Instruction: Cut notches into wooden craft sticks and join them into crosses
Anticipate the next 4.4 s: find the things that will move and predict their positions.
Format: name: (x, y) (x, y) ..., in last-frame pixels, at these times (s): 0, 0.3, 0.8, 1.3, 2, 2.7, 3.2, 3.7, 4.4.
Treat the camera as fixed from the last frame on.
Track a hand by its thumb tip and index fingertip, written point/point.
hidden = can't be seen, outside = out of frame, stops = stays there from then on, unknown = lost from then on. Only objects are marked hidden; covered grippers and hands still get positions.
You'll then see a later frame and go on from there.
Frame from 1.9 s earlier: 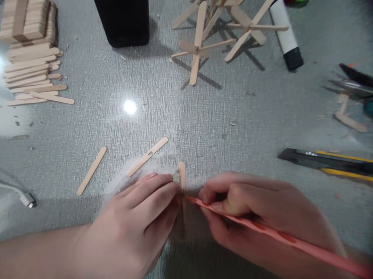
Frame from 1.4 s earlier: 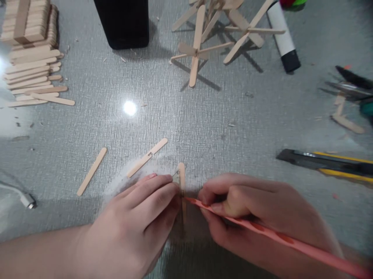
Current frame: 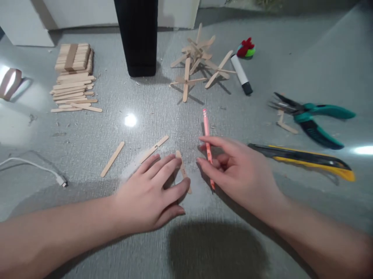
pink pencil: (209, 150) (203, 140) (200, 152) (200, 152) (173, 129) (188, 129) stops
yellow and black utility knife: (304, 160) (304, 160) (279, 152) (250, 139) (207, 119) (238, 154) (271, 191) (257, 193) (248, 197)
left hand: (185, 211)/(187, 182) (184, 209)/(186, 183) (182, 211)/(186, 181) (179, 213)/(187, 180) (180, 215)/(186, 180) (183, 215)/(186, 172) (182, 212)/(187, 174) (179, 198)/(180, 169) (170, 187)/(179, 162)
right hand: (201, 159)/(197, 142) (203, 157)/(194, 144) (273, 155)/(266, 148) unknown

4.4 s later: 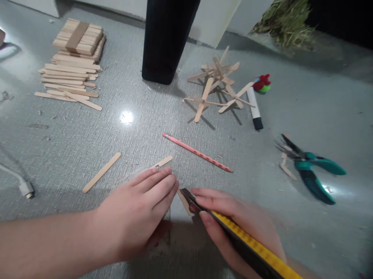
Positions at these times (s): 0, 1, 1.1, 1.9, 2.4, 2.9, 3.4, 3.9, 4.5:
yellow and black utility knife: (248, 245) (239, 247) (239, 248) (236, 247) (234, 246) (236, 245) (235, 244) (235, 244) (231, 256)
left hand: (163, 216)/(178, 187) (163, 215)/(179, 187) (164, 214)/(179, 186) (163, 208)/(179, 186) (168, 205)/(178, 186) (167, 206)/(179, 187) (168, 207)/(176, 190) (169, 208)/(177, 187) (170, 211)/(176, 189)
right hand: (205, 210)/(194, 205) (203, 211)/(195, 208) (204, 211)/(195, 208) (201, 211)/(191, 207) (202, 210)/(192, 208) (204, 212)/(194, 209) (204, 210)/(192, 208) (203, 210)/(192, 208) (200, 213)/(191, 214)

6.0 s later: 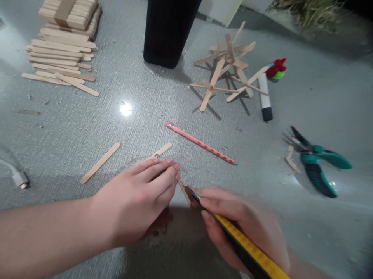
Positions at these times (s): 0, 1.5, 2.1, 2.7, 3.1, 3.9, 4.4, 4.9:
yellow and black utility knife: (244, 246) (247, 247) (280, 259) (298, 259) (272, 268) (242, 252) (235, 249) (230, 247)
wooden craft stick: (185, 191) (185, 192) (183, 195) (173, 202) (174, 197) (179, 198) stops
left hand: (167, 205)/(178, 180) (172, 212)/(179, 178) (174, 225)/(179, 183) (159, 264)/(178, 206) (151, 278)/(183, 210) (150, 244)/(175, 191) stops
right hand: (210, 211)/(202, 210) (208, 210)/(202, 208) (215, 209)/(211, 200) (210, 198)/(207, 195) (203, 210)/(199, 206) (201, 214)/(195, 217) (199, 213)/(190, 214) (198, 215)/(188, 216)

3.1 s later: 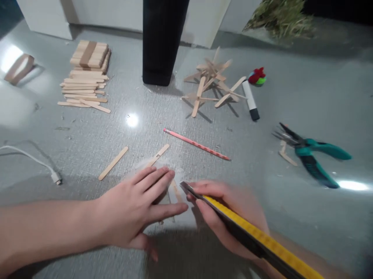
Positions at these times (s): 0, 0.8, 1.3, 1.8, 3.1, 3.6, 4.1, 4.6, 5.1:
yellow and black utility knife: (254, 236) (228, 224) (222, 222) (218, 220) (215, 222) (215, 228) (224, 224) (216, 222) (230, 225)
left hand: (160, 261)/(184, 201) (159, 233)/(176, 185) (159, 230)/(176, 186) (161, 233)/(175, 185) (164, 233)/(174, 187) (166, 236)/(174, 187) stops
right hand: (200, 198)/(195, 193) (199, 202)/(191, 200) (197, 200)/(187, 199) (196, 201)/(185, 199) (195, 206)/(186, 200) (198, 215)/(188, 212) (204, 211)/(191, 203) (198, 204)/(187, 201) (204, 210)/(192, 206)

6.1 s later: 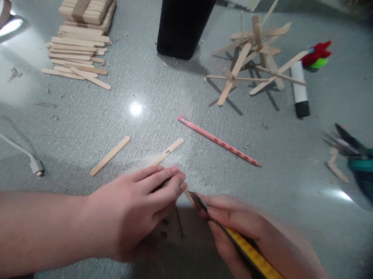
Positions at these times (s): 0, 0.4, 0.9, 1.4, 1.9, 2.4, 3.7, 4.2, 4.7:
yellow and black utility knife: (248, 253) (243, 253) (238, 257) (242, 252) (243, 250) (236, 256) (242, 248) (242, 250) (243, 252)
left hand: (159, 247)/(180, 191) (161, 248)/(183, 189) (169, 258)/(180, 191) (166, 250)/(179, 191) (161, 244)/(181, 190) (167, 243)/(180, 190) (162, 250)/(179, 192) (168, 249)/(181, 190) (166, 250)/(180, 191)
right hand: (215, 216)/(205, 212) (213, 223)/(203, 219) (213, 229)/(203, 232) (216, 233)/(202, 224) (212, 224)/(202, 214) (212, 230)/(201, 222) (211, 224)/(200, 212) unknown

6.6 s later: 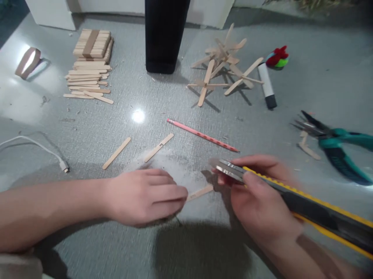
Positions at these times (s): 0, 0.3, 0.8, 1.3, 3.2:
yellow and black utility knife: (306, 208) (348, 225) (329, 219) (249, 215) (208, 217)
wooden craft stick: (194, 195) (198, 193) (175, 181) (179, 186) (177, 182)
left hand: (177, 209)/(186, 206) (192, 211)/(194, 205) (169, 187)/(173, 173) (160, 213)/(172, 183) (161, 219)/(173, 180)
right hand: (239, 169)/(234, 162) (243, 166)/(238, 161) (234, 171)/(224, 168) (204, 193)/(192, 185) (194, 204)/(187, 201)

